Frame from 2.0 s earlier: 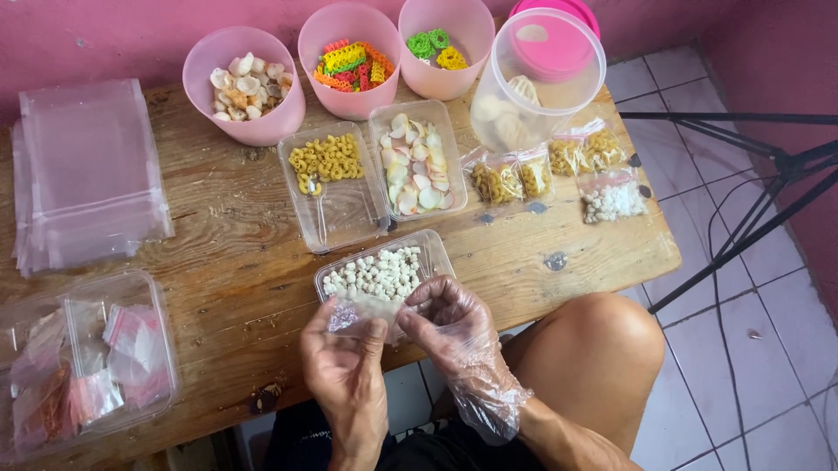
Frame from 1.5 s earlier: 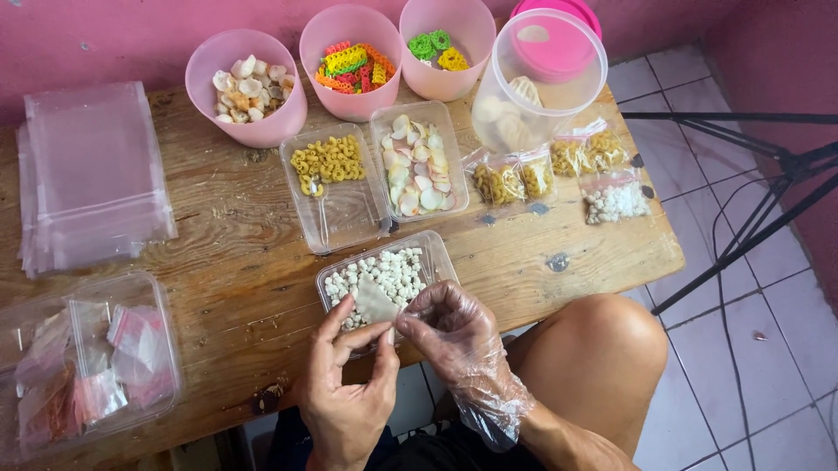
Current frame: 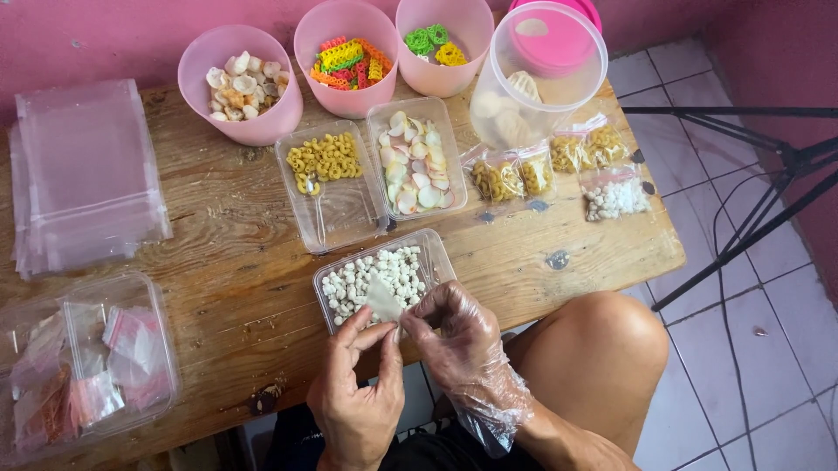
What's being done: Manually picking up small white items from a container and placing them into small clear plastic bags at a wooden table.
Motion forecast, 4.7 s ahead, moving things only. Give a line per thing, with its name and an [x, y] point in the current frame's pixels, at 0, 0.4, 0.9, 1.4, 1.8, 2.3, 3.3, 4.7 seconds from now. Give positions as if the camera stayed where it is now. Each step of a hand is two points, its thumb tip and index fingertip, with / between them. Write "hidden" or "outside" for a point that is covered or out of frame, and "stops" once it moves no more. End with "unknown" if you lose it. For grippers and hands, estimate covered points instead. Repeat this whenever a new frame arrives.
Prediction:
small clear plastic bag: [384, 301] [381, 313] [385, 305] [351, 305] [331, 338] [355, 345] [323, 342] [371, 338]
left hand: [394, 335]/[367, 312] [390, 340]/[384, 344] [380, 329]/[369, 331] [378, 332]/[381, 341] [360, 343]/[351, 285] [411, 364]/[407, 334] [287, 307]/[315, 305] [396, 348]/[367, 308]
right hand: [406, 315]/[418, 325] [400, 328]/[416, 334] [405, 323]/[399, 328] [381, 358]/[375, 304] [368, 399]/[362, 394] [372, 389]/[347, 358] [360, 427]/[368, 408] [401, 330]/[397, 326]

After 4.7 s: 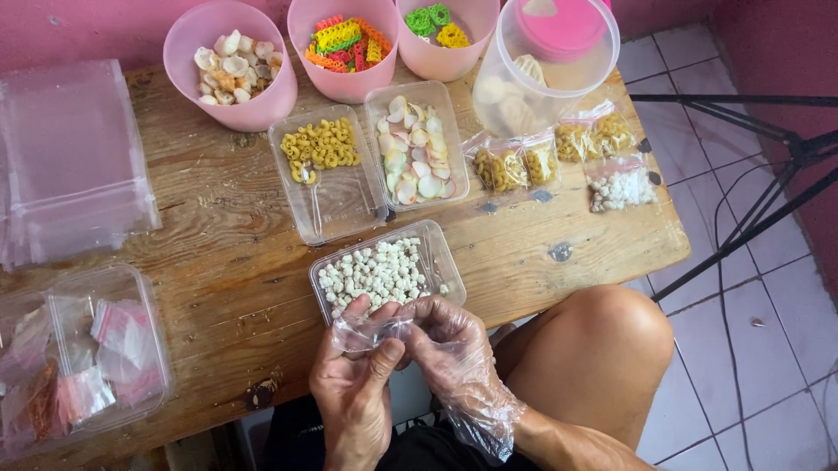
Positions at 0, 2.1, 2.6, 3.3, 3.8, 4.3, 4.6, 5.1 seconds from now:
small clear plastic bag: [371, 334] [319, 337] [303, 341] [305, 344] [316, 341] stops
clear plastic spoon: hidden hidden hidden hidden [421, 298] [429, 275] [435, 271] [436, 274]
left hand: [397, 344]/[366, 302] [329, 330]/[306, 304] [310, 337]/[291, 318] [322, 337]/[300, 316] [322, 335]/[303, 315] [325, 333]/[303, 315] stops
right hand: [402, 326]/[397, 321] [438, 225]/[417, 232] [414, 253]/[410, 251] [439, 265]/[449, 280] [436, 310]/[435, 297] [463, 260]/[448, 249] [457, 262]/[458, 257] [457, 261]/[459, 262]

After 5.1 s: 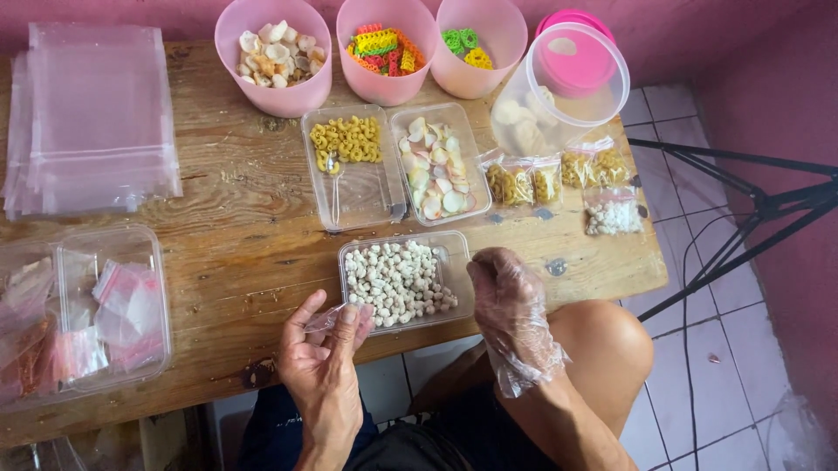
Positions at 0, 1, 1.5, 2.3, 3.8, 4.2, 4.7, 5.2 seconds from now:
small clear plastic bag: [333, 319] [366, 293] [395, 288] [384, 290] [404, 283] [411, 290] [404, 287] [382, 290]
clear plastic spoon: [450, 272] [454, 283] [443, 281] [461, 275] [451, 277] [446, 291] [472, 277] [453, 275]
left hand: [348, 313]/[324, 295] [374, 285]/[354, 273] [391, 277]/[380, 273] [371, 279]/[370, 273] [390, 283]/[390, 281] [382, 277]/[406, 283] [393, 289]/[393, 278] [377, 288]/[369, 278]
right hand: [472, 261]/[473, 263] [483, 271]/[487, 274] [469, 262]/[475, 265] [486, 263]/[486, 264] [476, 272]/[472, 276] [460, 298]/[456, 294] [499, 276]/[498, 277] [475, 272]/[471, 273]

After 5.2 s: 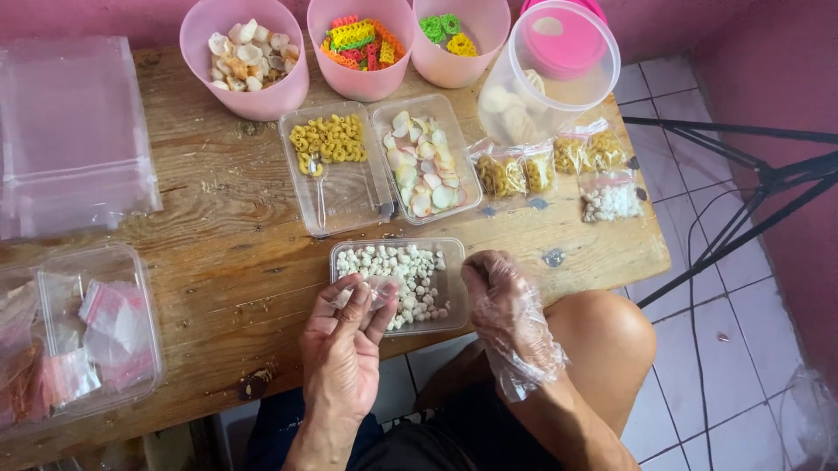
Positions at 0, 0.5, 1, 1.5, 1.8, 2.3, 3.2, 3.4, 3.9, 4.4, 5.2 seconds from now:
small clear plastic bag: [369, 294] [363, 307] [373, 305] [359, 289] [374, 285] [398, 285] [377, 285] [378, 285] [382, 283] [375, 283] [401, 292]
clear plastic spoon: [443, 273] [441, 291] [442, 287] [449, 275] [449, 264] [427, 282] [444, 270] [448, 267] [443, 288] [445, 287] hidden
left hand: [364, 293]/[355, 283] [372, 305]/[355, 292] [381, 307]/[362, 294] [363, 287]/[342, 277] [381, 287]/[360, 275] [382, 282]/[385, 278] [365, 286]/[363, 274] [365, 286]/[365, 274] [370, 286]/[368, 272] [367, 283]/[362, 271] [383, 281]/[394, 279]
right hand: [465, 269]/[461, 270] [459, 274]/[461, 279] [460, 276]/[464, 281] [479, 264]/[485, 269] [483, 249]/[492, 256] [444, 276]/[447, 279] [474, 261]/[469, 260] [476, 253]/[472, 249] [467, 273]/[455, 277] [469, 275]/[467, 280] [430, 281]/[436, 261]

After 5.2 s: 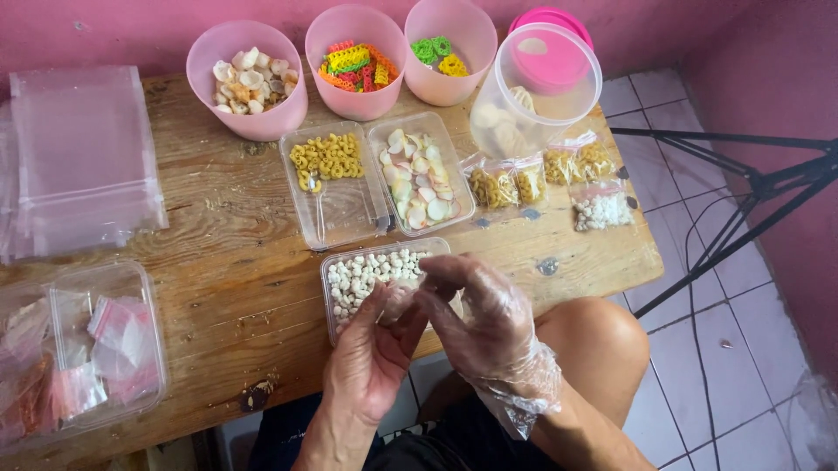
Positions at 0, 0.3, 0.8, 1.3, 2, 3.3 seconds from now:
small clear plastic bag: [397, 301] [393, 297] [401, 291] [395, 297] [373, 301] [374, 295]
clear plastic spoon: hidden hidden [434, 287] [427, 286] [417, 277] [448, 267]
left hand: [379, 290]/[390, 289] [373, 286]/[391, 286] [404, 304]/[410, 295] [402, 302]/[411, 300] [357, 299]/[364, 292] [367, 291]/[367, 281]
right hand: [421, 288]/[426, 269] [430, 292]/[421, 288] [470, 285]/[467, 287] [462, 283]/[459, 282] [444, 271]/[424, 270] [470, 251]/[474, 256]

